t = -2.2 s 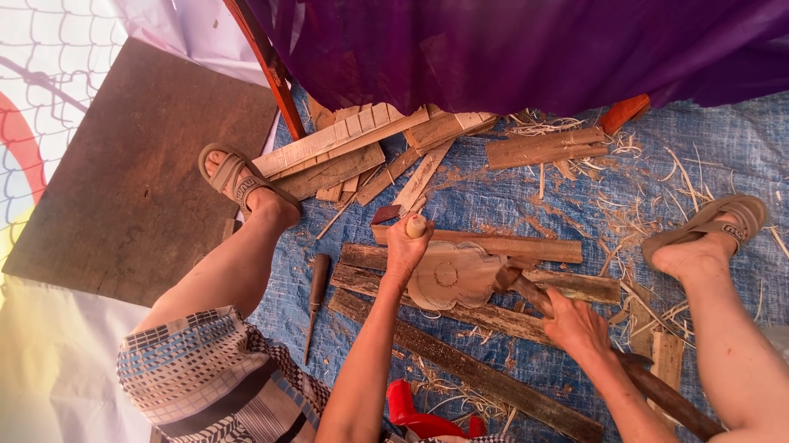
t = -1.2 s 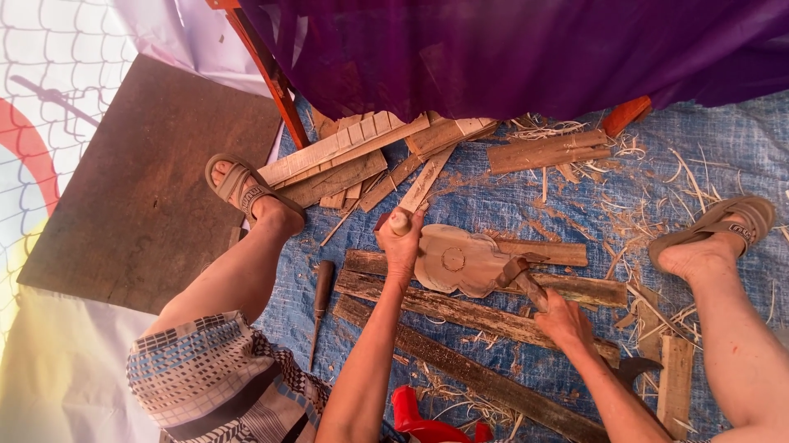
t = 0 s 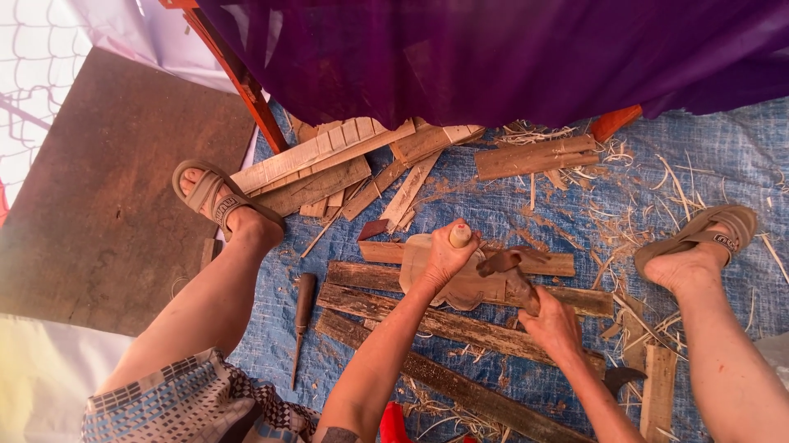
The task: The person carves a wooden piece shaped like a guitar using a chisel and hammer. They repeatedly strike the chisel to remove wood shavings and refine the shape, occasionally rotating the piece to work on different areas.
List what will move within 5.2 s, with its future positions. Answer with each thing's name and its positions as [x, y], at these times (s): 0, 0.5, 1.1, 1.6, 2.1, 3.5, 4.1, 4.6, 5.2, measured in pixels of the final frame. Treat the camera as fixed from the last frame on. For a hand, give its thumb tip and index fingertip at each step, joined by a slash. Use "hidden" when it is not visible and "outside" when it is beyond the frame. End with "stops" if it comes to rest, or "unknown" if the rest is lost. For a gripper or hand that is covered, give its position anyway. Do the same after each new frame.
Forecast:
claw hammer with wooden handle: [547, 322] [564, 293] [565, 275] [564, 285] [557, 293] [562, 277] [581, 234] [547, 293] [564, 329]
chisel with light wooden handle: [457, 244] [455, 254] [449, 252] [444, 244] [453, 255] [440, 253] [447, 247] [448, 246] [392, 229]
left hand: [478, 236]/[467, 242] [473, 244]/[465, 247] [469, 244]/[459, 249] [462, 238]/[454, 246] [474, 250]/[464, 253] [458, 242]/[448, 247] [462, 243]/[454, 249] [466, 242]/[458, 245] [403, 217]/[392, 210]
right hand: [523, 313]/[528, 307] [525, 264]/[527, 243] [537, 252]/[543, 243] [540, 264]/[546, 259] [522, 261]/[522, 244] [539, 246]/[546, 240] [549, 223]/[556, 208] [508, 263]/[511, 258] [546, 313]/[562, 309]

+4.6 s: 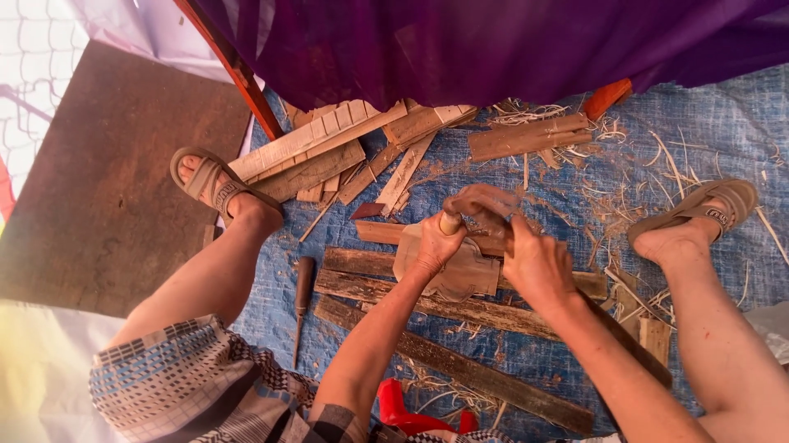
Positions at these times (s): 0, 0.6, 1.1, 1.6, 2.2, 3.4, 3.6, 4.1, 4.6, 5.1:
claw hammer with wooden handle: [545, 273] [566, 313] [548, 324] [538, 319] [539, 299] [541, 205] [529, 251] [531, 230] [559, 207] [566, 232]
chisel with light wooden handle: [448, 231] [390, 215] [421, 215] [442, 219] [445, 223] [451, 232] [447, 228] [449, 232] [449, 241] [440, 252]
left hand: [465, 227]/[457, 230] [401, 202]/[390, 196] [443, 199]/[423, 198] [461, 207]/[452, 209] [464, 212]/[456, 215] [463, 225]/[454, 222] [462, 224]/[453, 222] [462, 224]/[452, 223] [461, 233]/[453, 225] [457, 243]/[448, 247]
right hand: [506, 245]/[509, 239] [547, 297]/[563, 293] [528, 299]/[536, 290] [515, 297]/[520, 286] [515, 269]/[517, 254] [508, 199]/[522, 206] [483, 230]/[497, 239] [496, 224]/[505, 228] [527, 212]/[535, 215] [529, 237]/[536, 248]

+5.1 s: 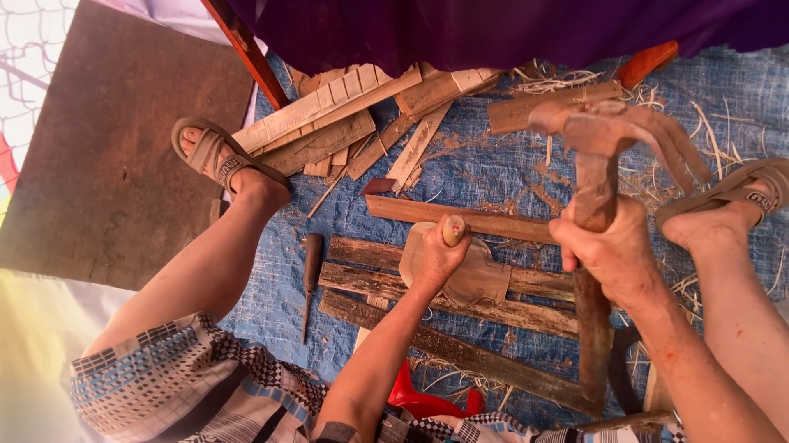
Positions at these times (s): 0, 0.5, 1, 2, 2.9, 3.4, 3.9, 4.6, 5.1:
claw hammer with wooden handle: [594, 234] [562, 278] [545, 292] [585, 315] [633, 342] [633, 339] [627, 338] [604, 327] [561, 328]
chisel with light wooden handle: [450, 237] [453, 235] [453, 252] [371, 196] [382, 256] [381, 242] [496, 270] [500, 280] [499, 286]
left hand: [468, 231]/[458, 235] [471, 231]/[460, 234] [472, 243]/[460, 242] [392, 176]/[376, 183] [450, 247]/[431, 236] [395, 229]/[383, 219] [524, 282]/[521, 272] [527, 294]/[519, 284] [519, 299]/[511, 288]
right hand: [549, 233]/[557, 247] [519, 254]/[530, 263] [505, 272]/[516, 277] [542, 302]/[543, 281] [565, 289]/[565, 270] [588, 293]/[604, 273] [582, 293]/[601, 279] [557, 278]/[570, 278] [522, 268]/[526, 272]

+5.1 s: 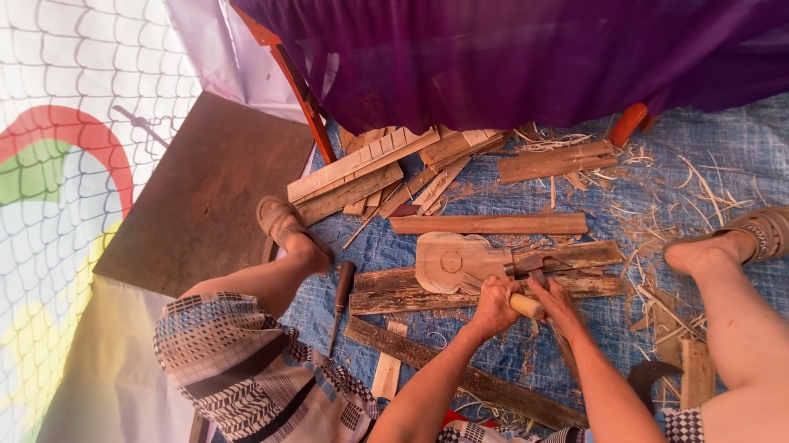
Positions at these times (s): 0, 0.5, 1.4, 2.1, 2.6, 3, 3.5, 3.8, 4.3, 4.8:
claw hammer with wooden handle: [561, 326] [548, 316] [553, 357] [556, 356] [560, 362] [559, 358] [583, 349] [581, 353] [599, 326] [600, 317]
chisel with light wooden handle: [505, 295] [501, 302] [510, 305] [508, 269] [509, 267] [508, 264] [504, 270] [500, 265] [500, 264] [505, 268]
left hand: [526, 310]/[518, 300] [522, 311]/[516, 304] [534, 319]/[528, 309] [535, 274]/[527, 269] [529, 271]/[522, 266] [530, 266]/[520, 262] [523, 270]/[521, 267] [518, 272]/[514, 265] [515, 270]/[514, 264] [524, 272]/[519, 269]
right hand: [525, 279]/[532, 287] [521, 278]/[530, 294] [527, 320]/[534, 310] [529, 309]/[530, 321] [530, 311]/[532, 327] [530, 315]/[531, 330] [574, 299]/[571, 303] [573, 308]/[571, 309] [610, 278]/[611, 279] [613, 262]/[612, 269]

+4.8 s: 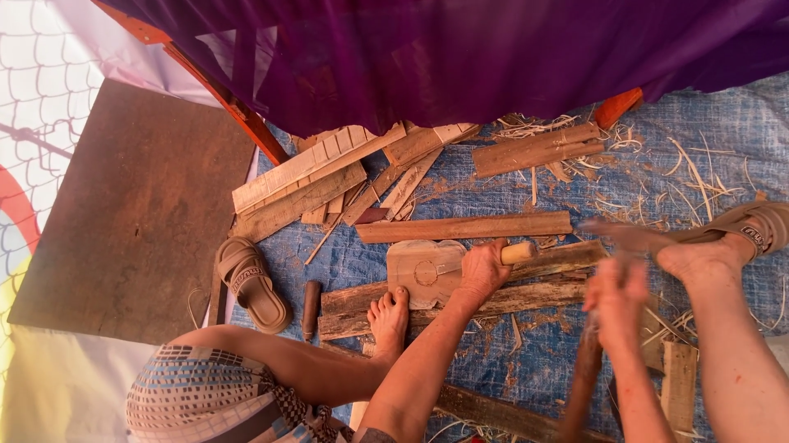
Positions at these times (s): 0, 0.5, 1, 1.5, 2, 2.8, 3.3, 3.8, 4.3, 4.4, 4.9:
claw hammer with wooden handle: [595, 326] [597, 327] [613, 336] [635, 335] [592, 339] [583, 326] [584, 331] [629, 362] [618, 356] [571, 362] [576, 364]
chisel with light wooden handle: [488, 260] [490, 262] [483, 265] [484, 265] [480, 262] [472, 261] [471, 263] [480, 278] stops
left hand: [508, 262]/[503, 258] [505, 261]/[502, 257] [498, 266]/[500, 260] [495, 266]/[498, 262] [497, 263]/[495, 257] [488, 263]/[486, 255] [488, 264]/[488, 257] [497, 279]/[497, 274] [496, 282]/[497, 278] [495, 282]/[495, 279] [491, 284]/[491, 281]
right hand: [608, 259]/[605, 265] [578, 265]/[578, 275] [621, 270]/[620, 272] [635, 274]/[637, 275] [588, 271]/[584, 278] [557, 264]/[554, 263] [603, 258]/[593, 269] [655, 295]/[637, 305] [630, 289]/[613, 298] [571, 289]/[556, 299] [575, 286]/[567, 296]

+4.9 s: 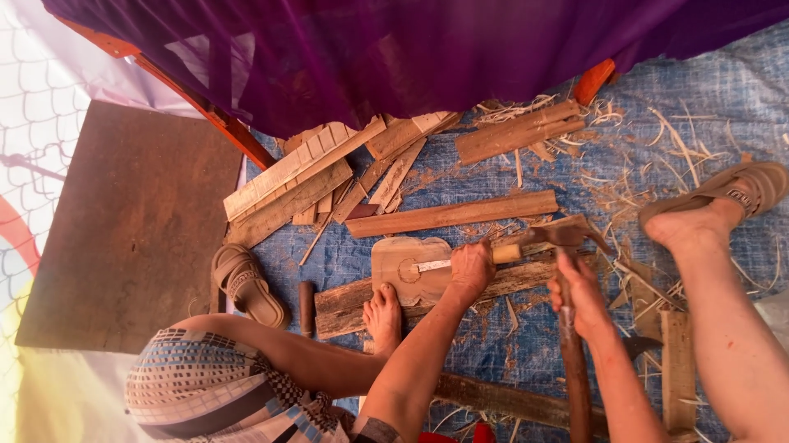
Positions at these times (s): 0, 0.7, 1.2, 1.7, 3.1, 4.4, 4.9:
claw hammer with wooden handle: [570, 326] [570, 334] [589, 343] [572, 330] [565, 332] [564, 329] [545, 334]
chisel with light wooden handle: [471, 260] [469, 265] [469, 262] [460, 260] [462, 266] [353, 207] [201, 181]
left hand: [486, 261]/[486, 258] [487, 264]/[486, 259] [480, 261]/[481, 258] [475, 262]/[476, 258] [477, 269]/[475, 264] [372, 201]/[371, 195] [233, 173]/[233, 163]
right hand: [563, 252]/[557, 263] [575, 262]/[574, 274] [559, 269]/[560, 280] [564, 261]/[559, 270] [579, 262]/[568, 272] [556, 267]/[552, 269] [540, 261]/[549, 284]

